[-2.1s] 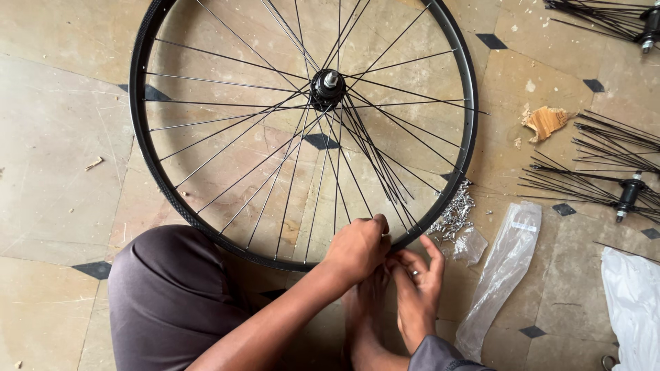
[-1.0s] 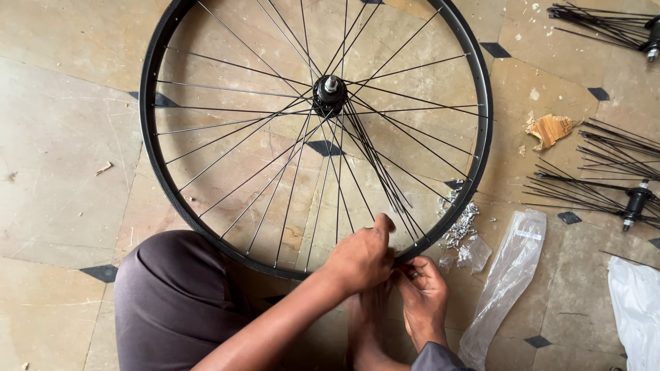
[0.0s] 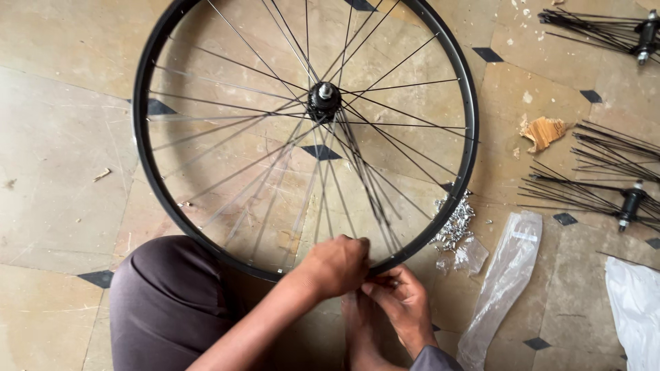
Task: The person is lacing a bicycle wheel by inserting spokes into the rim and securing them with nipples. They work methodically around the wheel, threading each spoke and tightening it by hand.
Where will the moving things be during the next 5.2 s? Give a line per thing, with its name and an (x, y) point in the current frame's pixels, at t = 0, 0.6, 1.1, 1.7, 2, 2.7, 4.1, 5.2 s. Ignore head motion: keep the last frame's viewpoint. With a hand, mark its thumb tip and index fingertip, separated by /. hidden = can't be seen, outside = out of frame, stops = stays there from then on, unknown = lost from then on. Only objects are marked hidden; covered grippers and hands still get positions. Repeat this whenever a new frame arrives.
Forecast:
black spoked bicycle wheel: (321, 103) (321, 107) (322, 107) (322, 107) (321, 107) (337, 93) (334, 119) (334, 120)
left hand: (367, 264)/(358, 259) (333, 268)/(327, 263) (362, 207)/(359, 216) (364, 209)/(362, 215) (364, 208)/(360, 216) (371, 214)/(359, 220) (383, 214)/(405, 212) (401, 244)/(403, 237)
right hand: (367, 286)/(372, 275) (419, 227)/(417, 209) (382, 174)/(385, 164) (345, 168)/(352, 153) (364, 170)/(356, 178) (391, 151)/(393, 177) (460, 271)/(463, 263) (426, 273)/(421, 261)

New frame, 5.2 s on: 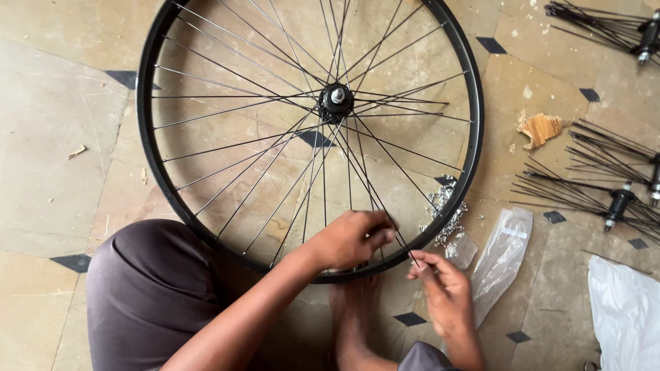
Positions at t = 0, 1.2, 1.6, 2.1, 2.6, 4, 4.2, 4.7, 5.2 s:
left hand: (393, 236)/(395, 229) (382, 248)/(385, 236) (380, 250)/(382, 234) (381, 248)/(384, 232) (376, 255)/(383, 233) (382, 258)/(390, 246) (382, 258)/(383, 251) (390, 264)/(394, 254) (393, 263)/(394, 247)
right hand: (416, 265)/(412, 253) (384, 275)/(420, 251) (387, 275)/(428, 249) (386, 271)/(430, 244) (387, 275)/(430, 248) (386, 271)/(390, 263) (389, 274)/(394, 263) stops

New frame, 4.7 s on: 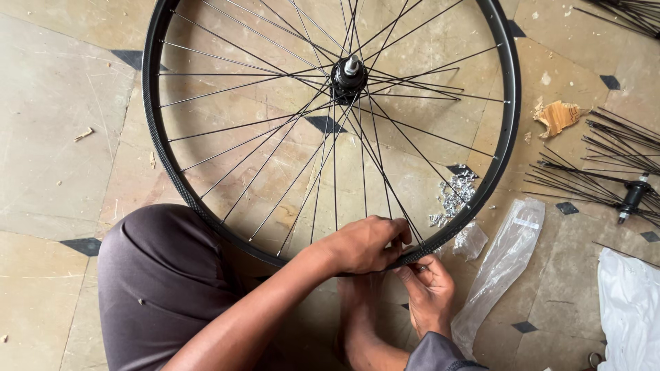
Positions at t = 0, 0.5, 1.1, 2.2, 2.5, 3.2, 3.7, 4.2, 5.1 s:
left hand: (400, 253)/(404, 242) (403, 252)/(404, 236) (398, 248)/(394, 230) (390, 243)/(394, 225) (375, 251)/(375, 243) (377, 215)/(361, 221) (378, 238)/(382, 236) (369, 241)/(375, 233) (377, 232)/(382, 223)
right hand: (398, 267)/(405, 256) (397, 265)/(402, 257) (394, 264)/(400, 258) (392, 263)/(395, 256) (394, 268)/(392, 261) (452, 242)/(457, 234) (449, 244)/(455, 235) (449, 243)/(453, 242) (388, 262)/(392, 254)

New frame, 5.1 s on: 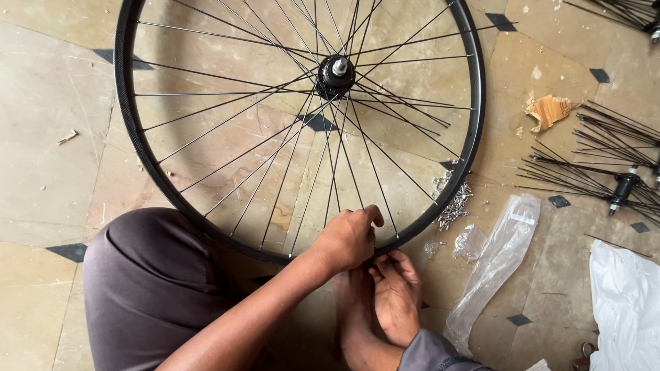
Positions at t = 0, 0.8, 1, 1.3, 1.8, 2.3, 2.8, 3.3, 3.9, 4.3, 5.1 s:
black spoked bicycle wheel: (330, 78) (330, 77) (330, 77) (331, 77) (330, 77) (330, 75) (329, 69) stops
left hand: (371, 230)/(376, 221) (365, 236)/(375, 222) (369, 231)/(374, 221) (370, 231)/(376, 219) (369, 232)/(375, 219) (374, 240)/(380, 223) (375, 248)/(392, 227) (385, 254)/(390, 238) (384, 254)/(391, 235) (384, 246)/(377, 224) (387, 252)/(392, 232)
right hand: (383, 259)/(387, 251) (389, 260)/(394, 257) (382, 261)/(400, 245) (380, 258)/(407, 235) (381, 257)/(419, 232) (378, 258)/(384, 246) (389, 265)/(398, 255) (392, 276)/(399, 263) (388, 269)/(393, 257) stops

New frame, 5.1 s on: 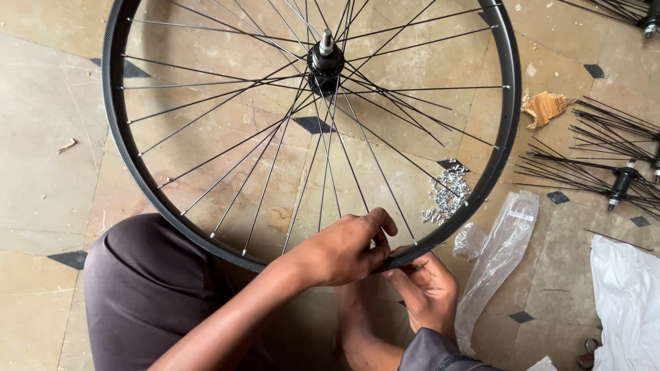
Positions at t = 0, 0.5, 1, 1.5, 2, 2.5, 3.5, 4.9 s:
left hand: (386, 252)/(391, 232) (386, 249)/(387, 227) (379, 240)/(375, 225) (381, 250)/(387, 233) (384, 247)/(382, 222) (373, 243)/(375, 229) (333, 203)/(313, 188) (346, 195)/(316, 209)
right hand: (391, 269)/(396, 256) (388, 265)/(392, 254) (389, 264)/(392, 256) (389, 265)/(392, 256) (394, 267)/(399, 256) (380, 260)/(384, 248) (382, 246)/(385, 258) (433, 222)/(434, 216)

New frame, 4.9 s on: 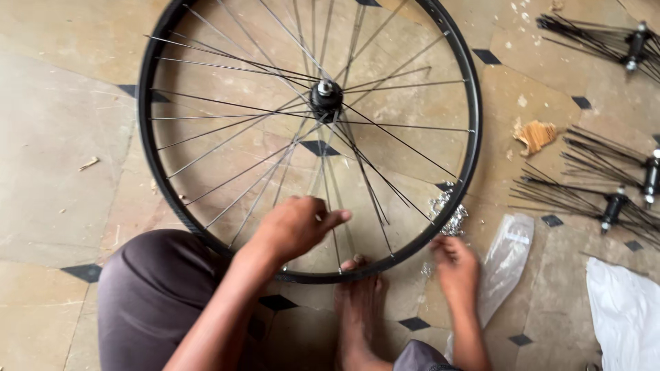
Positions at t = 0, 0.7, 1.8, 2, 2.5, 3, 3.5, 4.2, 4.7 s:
left hand: (350, 215)/(320, 229) (361, 252)/(366, 251) (371, 255)/(376, 255) (370, 255)/(377, 255) (370, 255)/(377, 255) (370, 254)/(377, 256) (372, 255)/(380, 257) (378, 267)/(386, 260) (383, 266)/(394, 264)
right hand: (433, 243)/(433, 237) (412, 263)/(409, 260) (382, 277)/(407, 260) (381, 277)/(405, 258) (380, 277)/(403, 258) (379, 277)/(401, 259) (385, 273)/(400, 258) (389, 275)/(399, 270) (395, 280)/(406, 273)

